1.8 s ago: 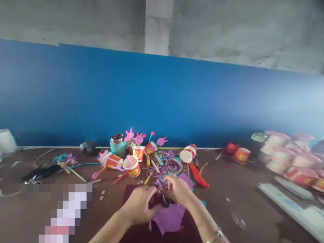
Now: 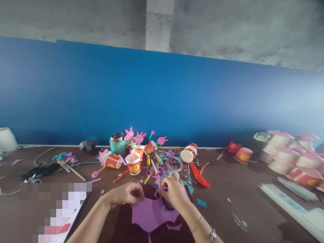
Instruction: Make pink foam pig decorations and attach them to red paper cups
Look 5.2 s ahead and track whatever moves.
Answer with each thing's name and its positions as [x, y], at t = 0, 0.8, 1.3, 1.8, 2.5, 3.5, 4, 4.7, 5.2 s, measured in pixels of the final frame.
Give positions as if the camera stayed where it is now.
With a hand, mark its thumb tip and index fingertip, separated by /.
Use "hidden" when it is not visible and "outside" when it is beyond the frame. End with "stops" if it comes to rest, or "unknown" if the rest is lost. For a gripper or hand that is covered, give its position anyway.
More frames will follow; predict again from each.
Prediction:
purple foam sheet: [152, 214] [156, 208] [159, 202] [153, 199] [160, 210] [152, 205] [156, 206] stops
black-handled scissors: [168, 203] [163, 190] hidden hidden hidden [184, 186] stops
small clear tape roll: hidden hidden hidden hidden [180, 171] [145, 195] [137, 198] stops
left hand: [137, 205]/[143, 202] [140, 198]/[148, 196] [132, 202]/[142, 202] [133, 196]/[141, 196] [138, 218]/[146, 201] [128, 180]/[136, 179] [139, 211]/[141, 188] [136, 213]/[140, 185] [135, 210]/[138, 194]
right hand: [159, 190]/[162, 188] [160, 191]/[156, 192] [166, 183]/[163, 184] [170, 183]/[163, 182] [181, 175]/[180, 167] [144, 188]/[147, 188] [163, 172]/[161, 178] [149, 166]/[147, 167] [155, 159]/[155, 161]

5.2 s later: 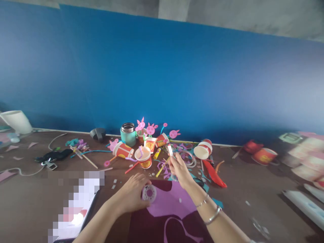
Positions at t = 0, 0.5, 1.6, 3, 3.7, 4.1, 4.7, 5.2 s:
small clear tape roll: [149, 194] [151, 196] [151, 198] [153, 198] [154, 199] [153, 198] stops
white marker with red end: [170, 151] [172, 154] [177, 161] [148, 175] [143, 178] [149, 175] [167, 182] [172, 198]
left hand: [149, 204]/[151, 187] [152, 209]/[154, 190] [160, 225]/[158, 199] [160, 218]/[161, 199] [161, 219]/[161, 199] [159, 219]/[161, 199] [155, 220]/[159, 200] [149, 208]/[156, 199]
right hand: [170, 155]/[169, 156] [170, 157]/[171, 165] [172, 160]/[171, 162] [144, 175]/[143, 183] [138, 177]/[141, 187] [146, 173]/[145, 181] [161, 182]/[157, 186] [166, 196]/[162, 198]

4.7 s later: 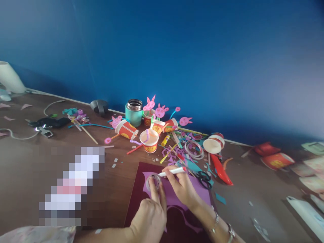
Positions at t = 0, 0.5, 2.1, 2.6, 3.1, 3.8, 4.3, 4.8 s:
white marker with red end: [173, 171] [177, 189] [166, 186] [135, 216] [141, 189] [137, 197] [137, 201] [138, 206]
red paper cup with purple straw: [149, 141] [149, 141] [149, 141] [154, 140] [162, 146] [171, 156] stops
left hand: [155, 204]/[160, 186] [151, 193]/[158, 185] [158, 190]/[150, 185] [159, 194]/[151, 186] [158, 190]/[151, 186] [159, 194]/[151, 185] stops
right hand: [167, 171]/[162, 174] [171, 186]/[166, 187] [161, 191]/[163, 176] [145, 223]/[135, 219] [140, 204]/[133, 199] [141, 204]/[135, 197] [139, 200]/[134, 195] [142, 213]/[136, 203]

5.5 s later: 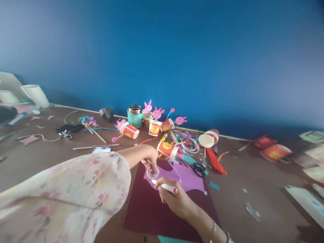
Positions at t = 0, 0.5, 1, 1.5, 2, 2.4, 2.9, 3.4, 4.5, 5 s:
small clear tape roll: [152, 173] [153, 173] [153, 173] [154, 173] [156, 173] [166, 178] [165, 175] [165, 175] [165, 176] [162, 176]
white marker with red end: [165, 186] [173, 177] [173, 172] [179, 167] [181, 168] [182, 167] [183, 167] [183, 172] [176, 165] [166, 172]
left hand: [158, 181]/[150, 170] [158, 180]/[150, 170] [156, 178]/[149, 170] [158, 172]/[150, 169] [158, 181]/[158, 169] [166, 188]/[166, 174] [164, 184]/[166, 170] [164, 185]/[167, 170] [166, 186]/[166, 171] [165, 182]/[164, 174]
right hand: [160, 187]/[156, 191] [167, 179]/[163, 182] [169, 175]/[164, 175] [173, 166]/[170, 169] [177, 166]/[173, 169] [177, 166]/[173, 169] [178, 166]/[174, 168] [178, 169]/[176, 173] [170, 166]/[172, 173] [167, 172]/[165, 174]

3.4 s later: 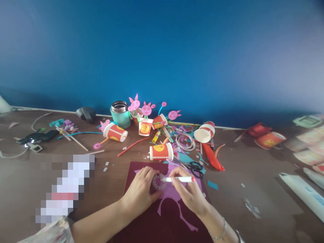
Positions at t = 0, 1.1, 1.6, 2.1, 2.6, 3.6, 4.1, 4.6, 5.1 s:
small clear tape roll: [159, 182] [159, 182] [155, 183] [157, 182] [159, 182] [169, 182] stops
white marker with red end: [179, 180] [170, 170] [159, 180] [169, 186] [177, 174] [187, 175] [186, 174] [186, 180] [182, 183]
left hand: [159, 193]/[160, 175] [160, 194]/[159, 177] [159, 189]/[158, 181] [162, 193]/[160, 175] [160, 194]/[160, 176] [168, 192]/[168, 176] [168, 191]/[167, 175] [168, 190]/[167, 175] [169, 189]/[168, 175]
right hand: [173, 176]/[171, 181] [163, 172]/[166, 180] [160, 179]/[158, 182] [163, 184]/[162, 188] [174, 170]/[173, 177] [185, 169]/[185, 174] [187, 169]/[186, 173] [180, 177]/[180, 183] [175, 181]/[174, 184]

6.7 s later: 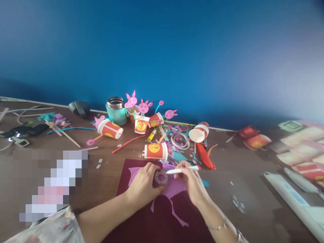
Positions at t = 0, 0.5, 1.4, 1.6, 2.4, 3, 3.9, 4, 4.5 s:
purple foam sheet: [170, 184] [170, 184] [161, 180] [159, 178] stops
small clear tape roll: [161, 178] [130, 158] stops
white marker with red end: [181, 170] [183, 171] [169, 185] [166, 187] [163, 191] [162, 189] [166, 186] stops
left hand: [162, 185]/[161, 172] [131, 163]/[130, 153] [141, 180]/[145, 182] stops
right hand: [179, 168]/[178, 174] [182, 168]/[180, 172] [163, 180]/[160, 186] [157, 183]/[161, 188] [154, 188]/[159, 194] [154, 187]/[159, 193] [157, 180]/[160, 187] [157, 181]/[160, 187] [158, 182]/[163, 189]

